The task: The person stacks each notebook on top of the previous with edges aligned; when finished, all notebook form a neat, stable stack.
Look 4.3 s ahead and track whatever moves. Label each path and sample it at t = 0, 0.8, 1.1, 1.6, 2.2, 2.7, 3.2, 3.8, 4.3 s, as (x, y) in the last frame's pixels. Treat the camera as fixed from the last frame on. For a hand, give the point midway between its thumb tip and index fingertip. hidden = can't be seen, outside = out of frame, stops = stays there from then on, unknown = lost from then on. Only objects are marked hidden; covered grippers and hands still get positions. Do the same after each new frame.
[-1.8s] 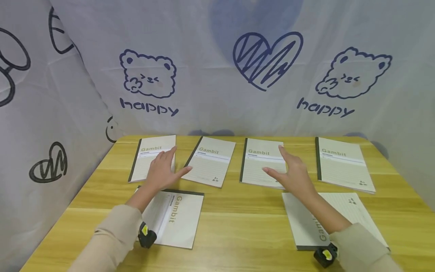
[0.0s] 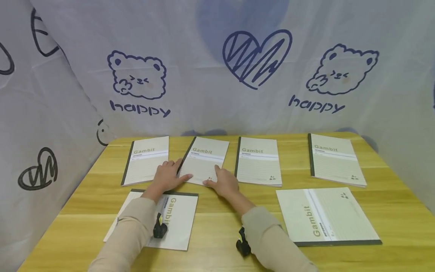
cream Gambit notebook: (204, 161) (204, 160) (204, 161) (205, 160) (204, 157) (207, 160) (219, 164) (236, 164) (251, 160)
left hand: (186, 165) (188, 165) (187, 162) (186, 158) (187, 155) (189, 163) (201, 171) (218, 170) (231, 165)
right hand: (209, 171) (208, 173) (209, 173) (210, 172) (216, 170) (222, 170) (235, 174) (253, 174) (265, 170)

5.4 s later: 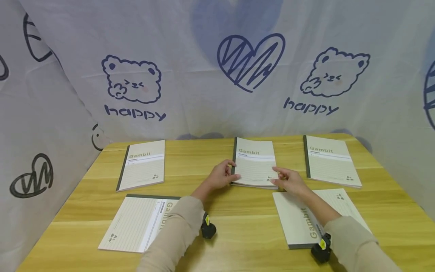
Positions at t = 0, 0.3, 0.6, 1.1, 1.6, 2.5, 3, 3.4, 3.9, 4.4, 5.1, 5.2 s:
left hand: (236, 169) (236, 171) (235, 171) (235, 172) (235, 172) (235, 172) (235, 172) (235, 172) (235, 172) (237, 168) (281, 169) (285, 171)
right hand: (268, 171) (268, 171) (268, 172) (266, 173) (266, 174) (265, 174) (265, 174) (266, 174) (265, 174) (274, 169) (322, 169) (324, 172)

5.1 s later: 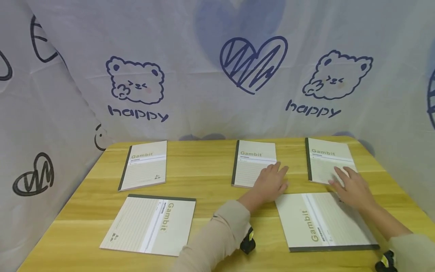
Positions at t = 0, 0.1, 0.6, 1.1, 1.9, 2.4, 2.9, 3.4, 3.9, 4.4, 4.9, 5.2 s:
cream Gambit notebook: (332, 162) (332, 162) (332, 163) (329, 163) (315, 163) (311, 163) stops
left hand: (283, 172) (286, 174) (295, 185) (303, 190) (302, 188) (296, 187) (291, 173) (294, 170) (293, 176) (295, 176) (294, 175) (291, 167)
right hand: (324, 172) (326, 175) (326, 181) (323, 181) (311, 182) (306, 182) (319, 171) (321, 173) (318, 176) stops

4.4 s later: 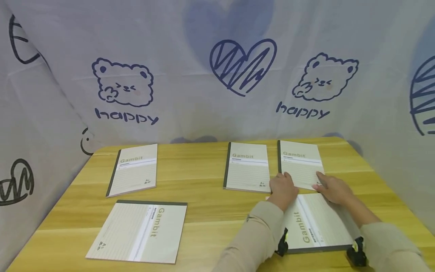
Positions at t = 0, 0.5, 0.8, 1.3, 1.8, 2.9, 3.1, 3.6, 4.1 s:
cream Gambit notebook: (302, 165) (301, 166) (302, 164) (301, 162) (298, 157) (275, 156) (269, 156) (255, 158) (248, 162)
left hand: (287, 177) (286, 177) (283, 168) (283, 165) (281, 159) (252, 162) (245, 163) (231, 166) (225, 171)
right hand: (309, 177) (307, 178) (307, 178) (310, 175) (312, 170) (289, 166) (284, 168) (268, 169) (260, 172)

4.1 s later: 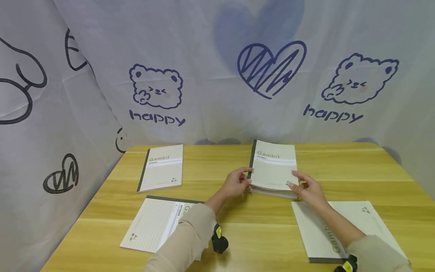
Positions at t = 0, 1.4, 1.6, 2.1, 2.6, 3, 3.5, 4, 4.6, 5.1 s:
left hand: (249, 173) (247, 181) (247, 182) (248, 182) (252, 179) (270, 183) (301, 220) (317, 247) (316, 251) (321, 249)
right hand: (286, 176) (284, 181) (283, 181) (283, 181) (287, 180) (302, 179) (317, 194) (323, 203) stops

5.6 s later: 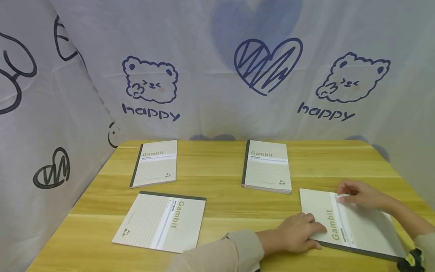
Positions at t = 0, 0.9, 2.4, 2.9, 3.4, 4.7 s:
cream Gambit notebook: (349, 222) (358, 208) (347, 174) (331, 171) (312, 170) (275, 164)
left hand: (317, 233) (302, 207) (317, 188) (300, 181) (280, 172) (251, 159)
right hand: (331, 194) (347, 181) unknown

